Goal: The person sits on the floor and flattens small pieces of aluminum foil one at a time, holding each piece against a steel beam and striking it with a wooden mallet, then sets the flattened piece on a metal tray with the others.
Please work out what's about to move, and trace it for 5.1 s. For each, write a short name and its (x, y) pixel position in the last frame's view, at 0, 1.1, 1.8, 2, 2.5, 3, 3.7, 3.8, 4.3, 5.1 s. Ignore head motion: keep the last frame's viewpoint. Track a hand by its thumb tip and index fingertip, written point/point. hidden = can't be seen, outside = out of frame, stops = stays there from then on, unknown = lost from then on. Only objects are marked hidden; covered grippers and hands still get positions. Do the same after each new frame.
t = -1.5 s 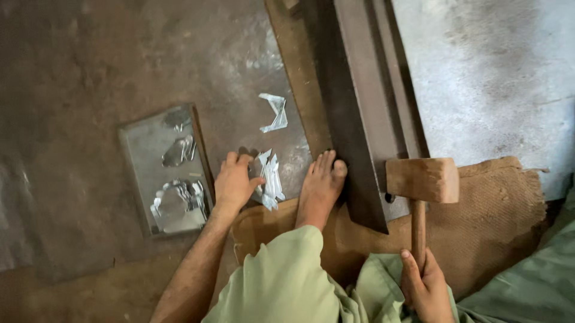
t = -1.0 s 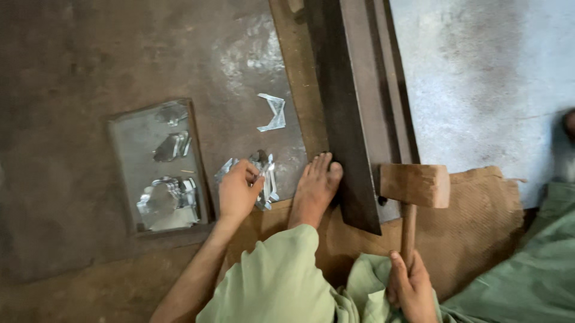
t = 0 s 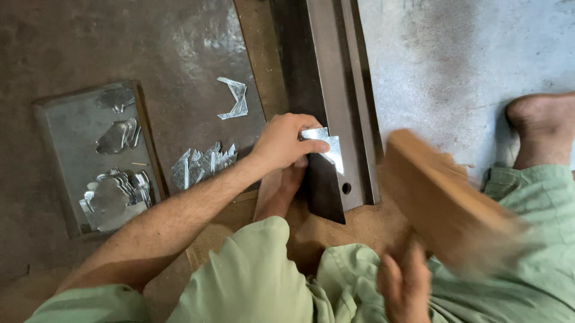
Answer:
wooden mallet: (445, 205) (387, 147) (514, 175) (418, 147) (439, 118) (375, 149) (511, 203) (376, 140) (536, 133) (368, 131)
angular silver metal piece: (327, 147) (315, 142) (365, 147) (364, 147) (377, 202) (322, 143) (326, 140) (323, 141) (325, 137) (314, 145)
left hand: (323, 148)/(318, 139) (319, 152)/(301, 129) (354, 141)/(355, 144) (351, 145)/(355, 146) (383, 204)/(383, 192) (320, 147)/(320, 148) (324, 141)/(322, 142) (323, 141)/(320, 141) (320, 142)/(311, 141) (315, 143)/(303, 143)
right hand: (389, 257)/(388, 259) (394, 229)/(378, 247) (410, 222)/(404, 232) (379, 221)/(373, 229) (375, 218)/(386, 209) (357, 220)/(359, 223) (401, 252)/(400, 259) (379, 234)/(382, 244) (437, 219)/(411, 234) (398, 209)/(379, 228)

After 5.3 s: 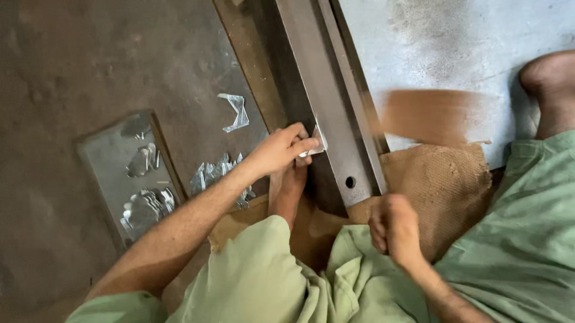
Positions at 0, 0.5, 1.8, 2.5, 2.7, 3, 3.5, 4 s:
wooden mallet: (428, 118) (478, 156) (365, 164) (378, 166) (379, 168) (378, 166) (371, 168) (377, 167)
angular silver metal piece: (315, 144) (369, 145) (237, 100) (227, 96) stops
angular silver metal piece: hidden hidden hidden (200, 170) (211, 162) (287, 140) (320, 104) (328, 123)
left hand: (315, 140)/(303, 144) (359, 138)/(358, 137) (228, 99)/(221, 83) (209, 181)/(184, 178) (202, 170)/(197, 171) (266, 144)/(272, 137) (311, 120)/(303, 120) (328, 113)/(333, 90)
right hand: (403, 196)/(388, 213) (441, 246)/(432, 258) (369, 229)/(370, 237) (373, 232)/(371, 238) (373, 231)/(373, 240) (376, 232)/(376, 244) stops

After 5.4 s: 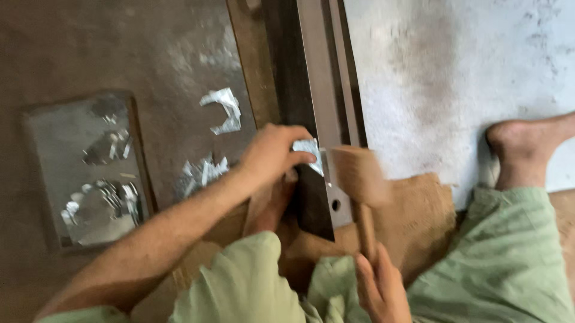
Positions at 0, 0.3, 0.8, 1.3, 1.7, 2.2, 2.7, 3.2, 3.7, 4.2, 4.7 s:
wooden mallet: (358, 177) (373, 179) (452, 175) (385, 155) (396, 179) (389, 154) (385, 150) (391, 122) (370, 181) (498, 201) (474, 178)
angular silver metal piece: (311, 153) (313, 155) (318, 158) (312, 155) (333, 142) (351, 160) (355, 161) (322, 188) (321, 149) stops
left hand: (313, 158)/(310, 143) (313, 159)/(308, 144) (317, 161)/(299, 138) (312, 163)/(297, 139) (326, 141)/(319, 134) (341, 153)/(340, 156) (343, 153)/(343, 155) (315, 196)/(311, 187) (315, 152)/(318, 155) stops
right hand: (362, 269)/(361, 273) (371, 262)/(362, 262) (407, 243)/(384, 267) (384, 237)/(370, 257) (383, 255)/(380, 274) (359, 230)/(352, 237) (366, 222)/(358, 231) outside (360, 251)/(366, 263) (421, 283)/(412, 270) (394, 244)/(385, 251)

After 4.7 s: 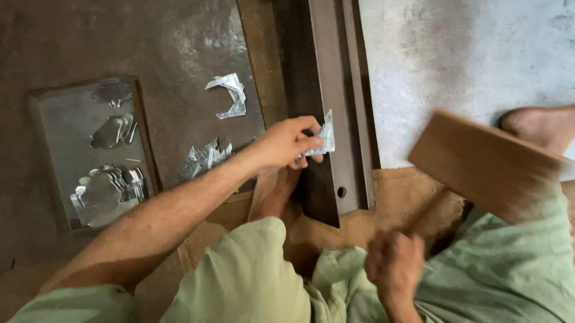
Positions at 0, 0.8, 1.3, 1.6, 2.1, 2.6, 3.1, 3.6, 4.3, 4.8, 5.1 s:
wooden mallet: (485, 167) (409, 131) (453, 170) (417, 175) (421, 189) (358, 182) (368, 183) (370, 180) (452, 191) (415, 143) (392, 142)
angular silver metal piece: (324, 137) (317, 145) (371, 170) (362, 163) (363, 168) (253, 90) (209, 94) stops
angular silver metal piece: hidden hidden hidden hidden hidden hidden hidden (263, 144) (324, 138) (320, 136) (313, 136)
left hand: (321, 141)/(319, 141) (315, 147)/(305, 150) (351, 158)/(353, 155) (349, 148)/(349, 151) (350, 150)/(348, 152) (237, 86)/(233, 79) (200, 180)/(172, 159) (247, 148)/(246, 139) (323, 143)/(319, 123) (317, 143)/(310, 124) (316, 143)/(300, 119)
right hand: (398, 235)/(389, 241) (394, 212)/(376, 222) (408, 259)/(409, 262) (368, 247)/(371, 246) (369, 253)/(370, 259) (347, 256)/(350, 258) (349, 255)/(352, 260) (353, 254)/(355, 259) (374, 252)/(379, 257) (397, 230)/(378, 251) (394, 222)/(374, 244)

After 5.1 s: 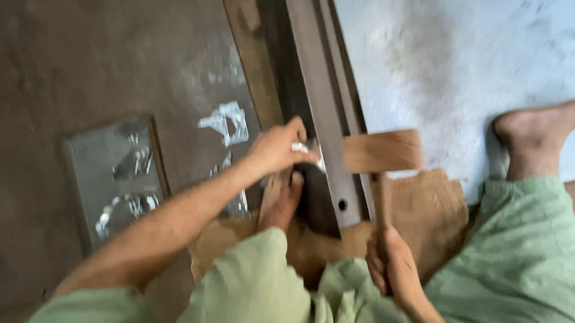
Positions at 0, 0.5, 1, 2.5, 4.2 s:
wooden mallet: (382, 153) (372, 162) (470, 154) (487, 183) (391, 173)
angular silver metal piece: (311, 153) (314, 154) (351, 148) (322, 156) (323, 165)
left hand: (314, 160)/(298, 139) (311, 156)/(300, 140) (338, 148)/(338, 150) (318, 158)/(318, 167) (310, 173)/(304, 165)
right hand: (392, 227)/(376, 249) (382, 234)/(377, 262) (398, 219)/(393, 230) (412, 272)/(405, 269) (384, 240)/(380, 248)

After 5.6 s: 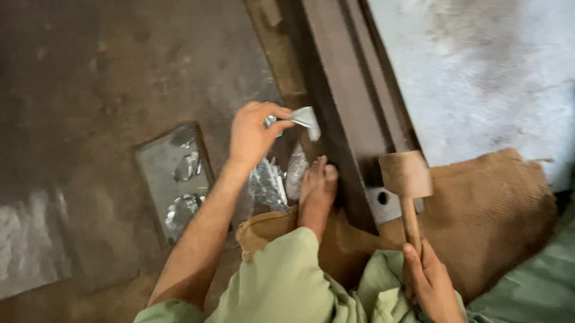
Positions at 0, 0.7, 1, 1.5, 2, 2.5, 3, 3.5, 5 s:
wooden mallet: (405, 175) (416, 172) (417, 168) (422, 164) (550, 202) (564, 172) (490, 127) (419, 128) (481, 85)
angular silver metal piece: (305, 118) (284, 123) stops
angular silver metal piece: hidden (294, 159) (278, 165) (354, 151) (354, 144) (354, 144) (353, 143) (349, 142) (411, 186)
left hand: (288, 133)/(284, 117) (295, 174)/(286, 167) (277, 175)/(271, 170) (350, 159)/(341, 153) (350, 147)/(348, 136) (349, 148)/(346, 136) (352, 148)/(335, 128) (351, 147)/(335, 127) (404, 201)/(402, 181)
right hand: (408, 246)/(405, 261) (415, 242)/(413, 257) (419, 242)/(419, 257) (435, 247)/(426, 250) (465, 289)/(451, 265) (457, 245)/(445, 258) (463, 221)/(434, 236) (443, 210)/(424, 233) (407, 208)/(427, 198)

